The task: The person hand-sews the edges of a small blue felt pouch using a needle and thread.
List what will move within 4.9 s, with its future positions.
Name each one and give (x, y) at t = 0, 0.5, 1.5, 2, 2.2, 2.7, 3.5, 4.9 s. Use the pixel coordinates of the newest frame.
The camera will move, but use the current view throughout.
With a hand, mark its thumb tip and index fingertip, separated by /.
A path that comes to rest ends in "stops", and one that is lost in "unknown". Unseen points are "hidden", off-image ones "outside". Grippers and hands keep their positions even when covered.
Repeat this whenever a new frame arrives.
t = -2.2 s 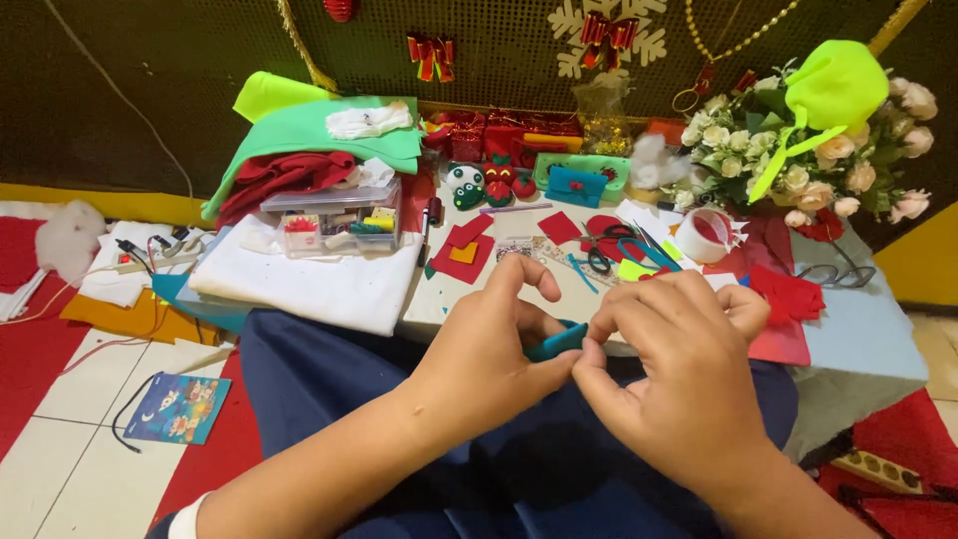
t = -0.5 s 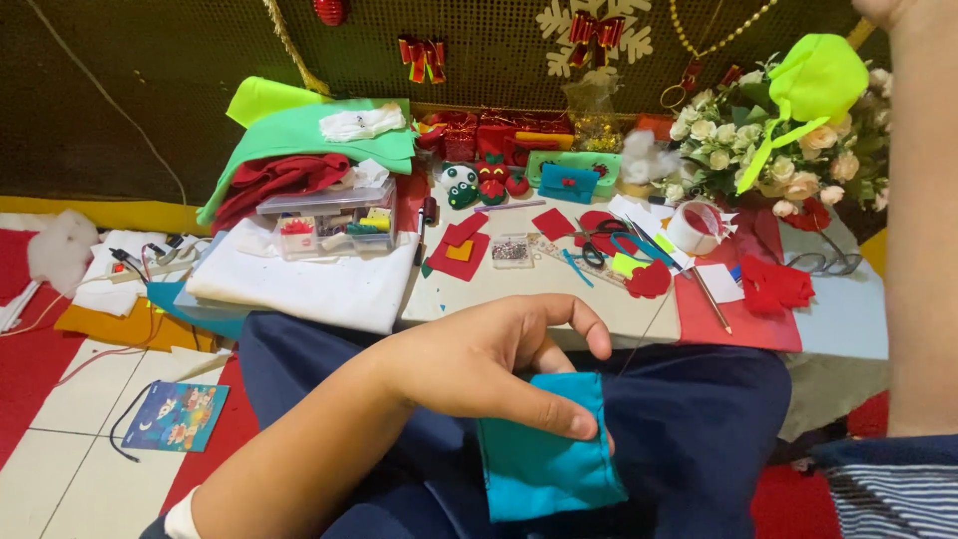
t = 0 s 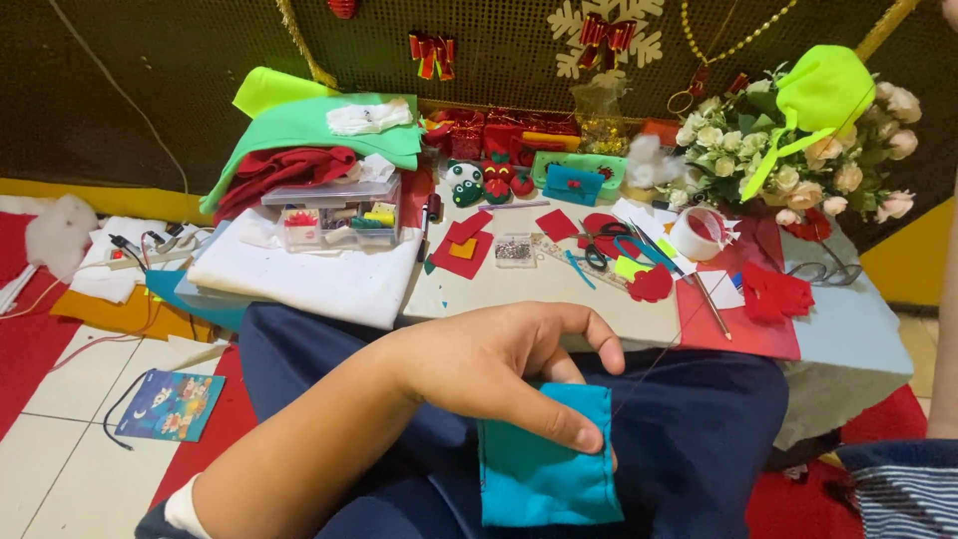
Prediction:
small blue felt pouch: (548, 457) (580, 411) (569, 381) (573, 384) (568, 368) (579, 375) (414, 331) (435, 221)
left hand: (572, 446)/(613, 379) (579, 383)/(595, 326) (542, 344)/(481, 299) (545, 353)/(466, 307) (592, 440)/(512, 283) (563, 356)/(541, 285) (448, 288)/(441, 272) (416, 179)/(413, 173)

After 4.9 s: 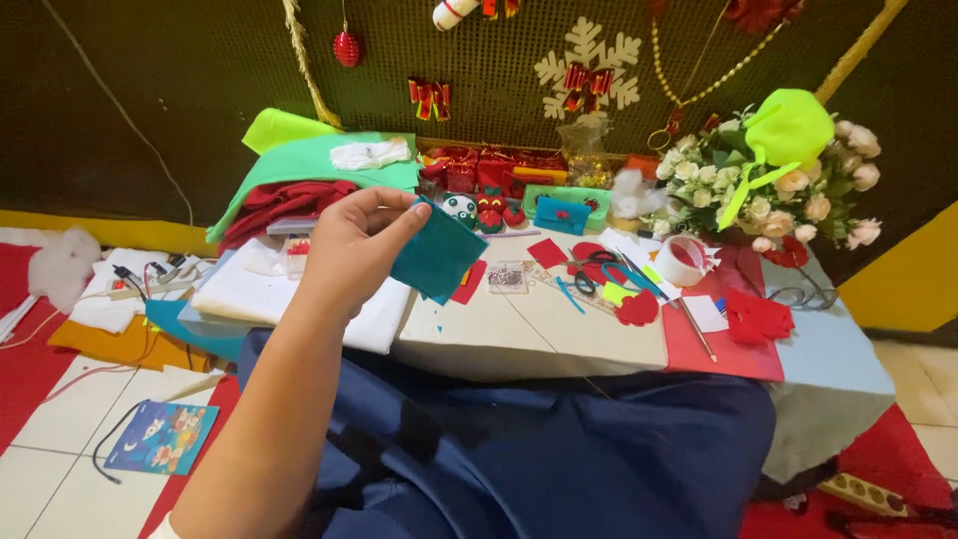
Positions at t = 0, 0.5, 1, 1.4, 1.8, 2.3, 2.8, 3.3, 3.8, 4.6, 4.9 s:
small blue felt pouch: (437, 252) (508, 313) (561, 373) (579, 370) (581, 388) (570, 390) (587, 402) (588, 401) (587, 399) (564, 373) (526, 381)
sewing needle with thread: hidden (758, 364) hidden hidden hidden hidden (585, 409) (584, 397) (582, 397) hidden hidden
left hand: (421, 215)/(419, 209) (483, 271)/(462, 257) (543, 384)/(567, 324) (533, 411)/(501, 268) (527, 362)/(535, 321) (527, 367)/(527, 346) (545, 388)/(547, 361) (549, 397)/(550, 366) (551, 397)/(550, 369) (552, 457)/(560, 441) (571, 461)/(569, 451)

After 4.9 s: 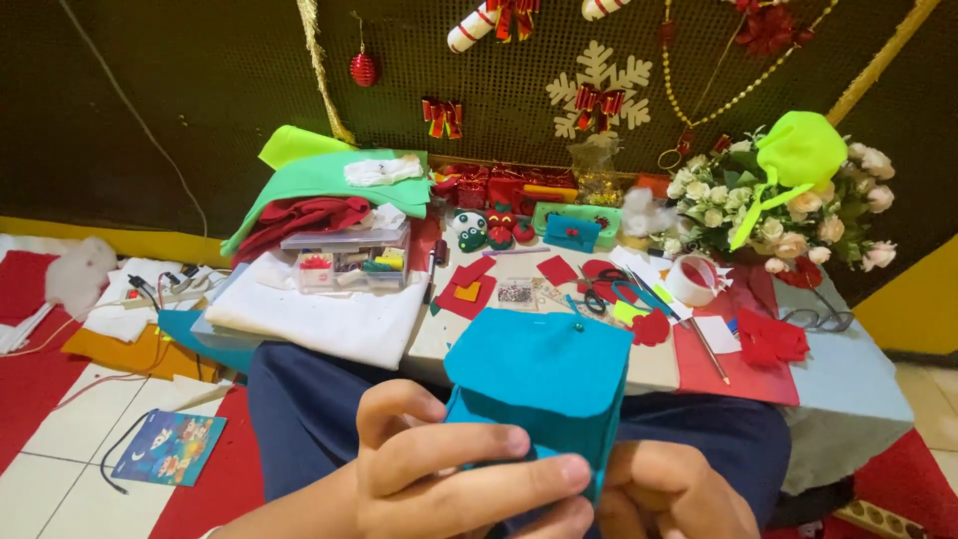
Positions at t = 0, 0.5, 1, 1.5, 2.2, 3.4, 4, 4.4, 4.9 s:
small blue felt pouch: (536, 397) (531, 400) (528, 399) (596, 429) (577, 439) (537, 417) stops
left hand: (582, 480)/(580, 470) (579, 494)/(576, 491) (576, 496)/(583, 507) (557, 441)/(560, 455) (562, 439)/(562, 411) (582, 497)/(573, 472) stops
right hand: (603, 490)/(599, 472) (588, 506)/(599, 482) (590, 515)/(594, 492) (588, 514)/(610, 503) (604, 482)/(620, 463) (605, 499)/(611, 481) (602, 495)/(613, 487) (600, 505)/(614, 490) (602, 527)/(605, 486)

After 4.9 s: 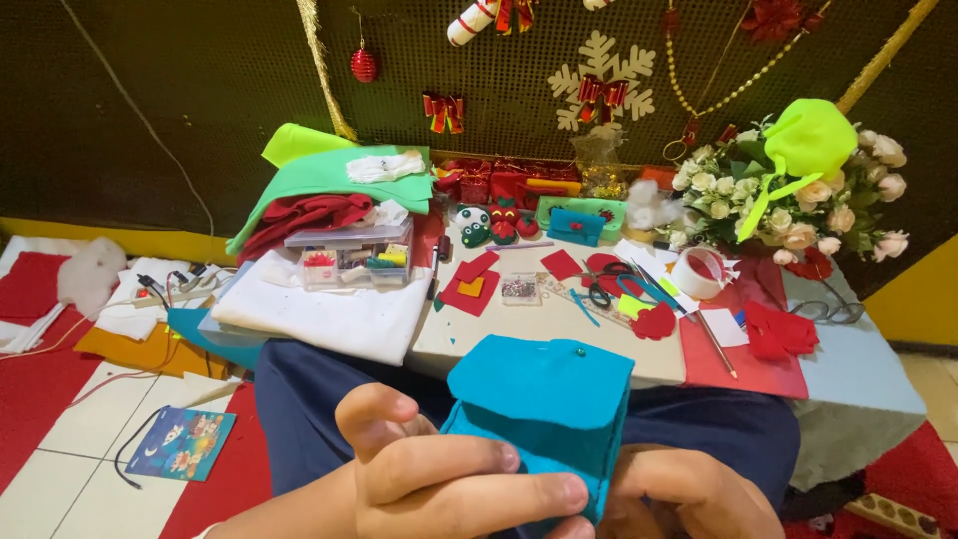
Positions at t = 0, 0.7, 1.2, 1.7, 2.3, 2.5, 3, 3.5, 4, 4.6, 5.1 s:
small blue felt pouch: (536, 419) (570, 436) (624, 468) (586, 474) (579, 483) (582, 486) (583, 492) (587, 491) (589, 494) (595, 497) (598, 497)
sewing needle with thread: hidden hidden hidden hidden (611, 474) (612, 477) hidden hidden hidden (613, 490) (619, 500)
left hand: (579, 498)/(576, 477) (574, 498)/(589, 521) (556, 524)/(569, 537) (559, 465)/(560, 436) (560, 460)/(562, 436) (559, 470)/(560, 442) (562, 473)/(566, 451) (559, 493)/(572, 461) (572, 504)/(571, 474) (572, 504)/(565, 479) (573, 507)/(562, 483)
right hand: (604, 527)/(607, 485) (618, 505)/(641, 473) (652, 538)/(641, 494) (628, 482)/(644, 470) (633, 489)/(646, 469) (634, 488)/(649, 471) (633, 492)/(646, 476) (632, 511)/(640, 478) (635, 514)/(660, 479) (637, 520)/(703, 479) (645, 534)/(719, 498)

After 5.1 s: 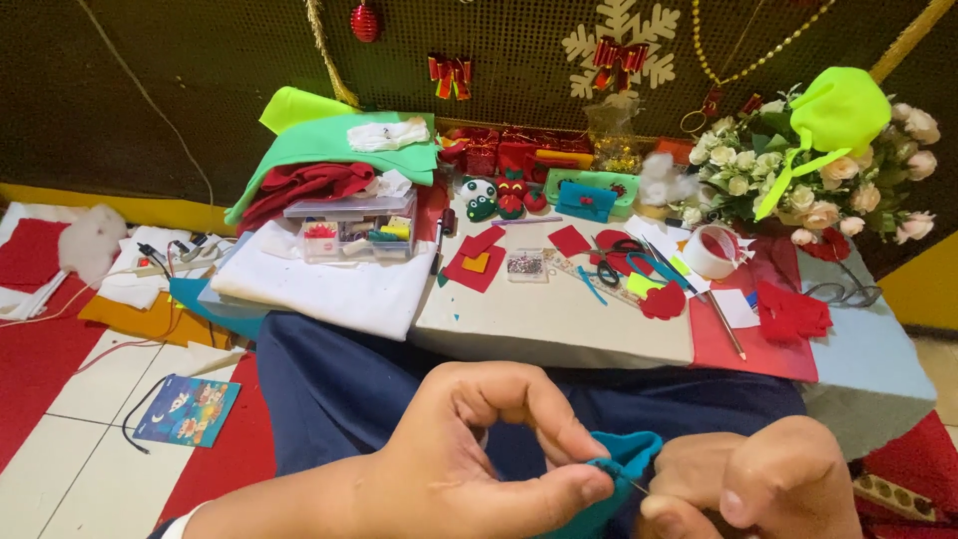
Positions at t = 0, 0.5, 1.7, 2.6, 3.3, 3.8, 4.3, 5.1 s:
small blue felt pouch: (614, 482) (615, 487) (630, 473) (611, 466) (652, 410) (648, 434) (638, 431) (623, 475)
left hand: (589, 493)/(577, 467) (590, 503)/(586, 475) (591, 494)/(563, 484) (583, 479)/(584, 442) (586, 512)/(581, 533) (570, 510)/(592, 529) (532, 518)/(575, 526) (579, 489)/(550, 382)
right hand: (661, 520)/(745, 487) (657, 518)/(738, 480) (653, 523)/(685, 523) (648, 489)/(659, 463) (672, 517)/(648, 467) (746, 485)/(734, 452) unknown

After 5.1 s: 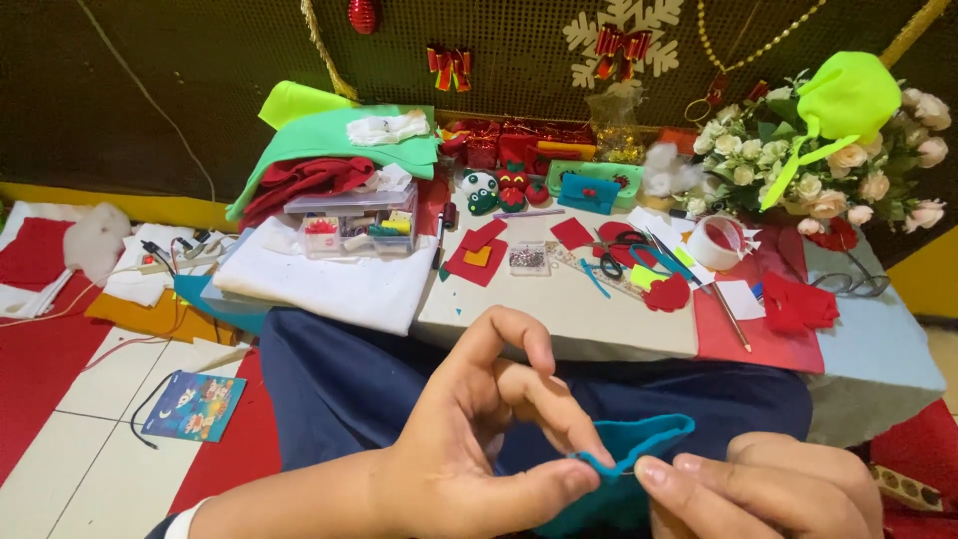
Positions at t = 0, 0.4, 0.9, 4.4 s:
small blue felt pouch: (617, 472) (604, 482) (593, 486) (587, 375)
left hand: (573, 486)/(542, 377) (573, 474)/(548, 372) (581, 477)/(552, 371) (553, 328)/(522, 243)
right hand: (647, 467)/(650, 467) (633, 482)/(646, 458) (638, 487)/(652, 466) outside/(813, 478)

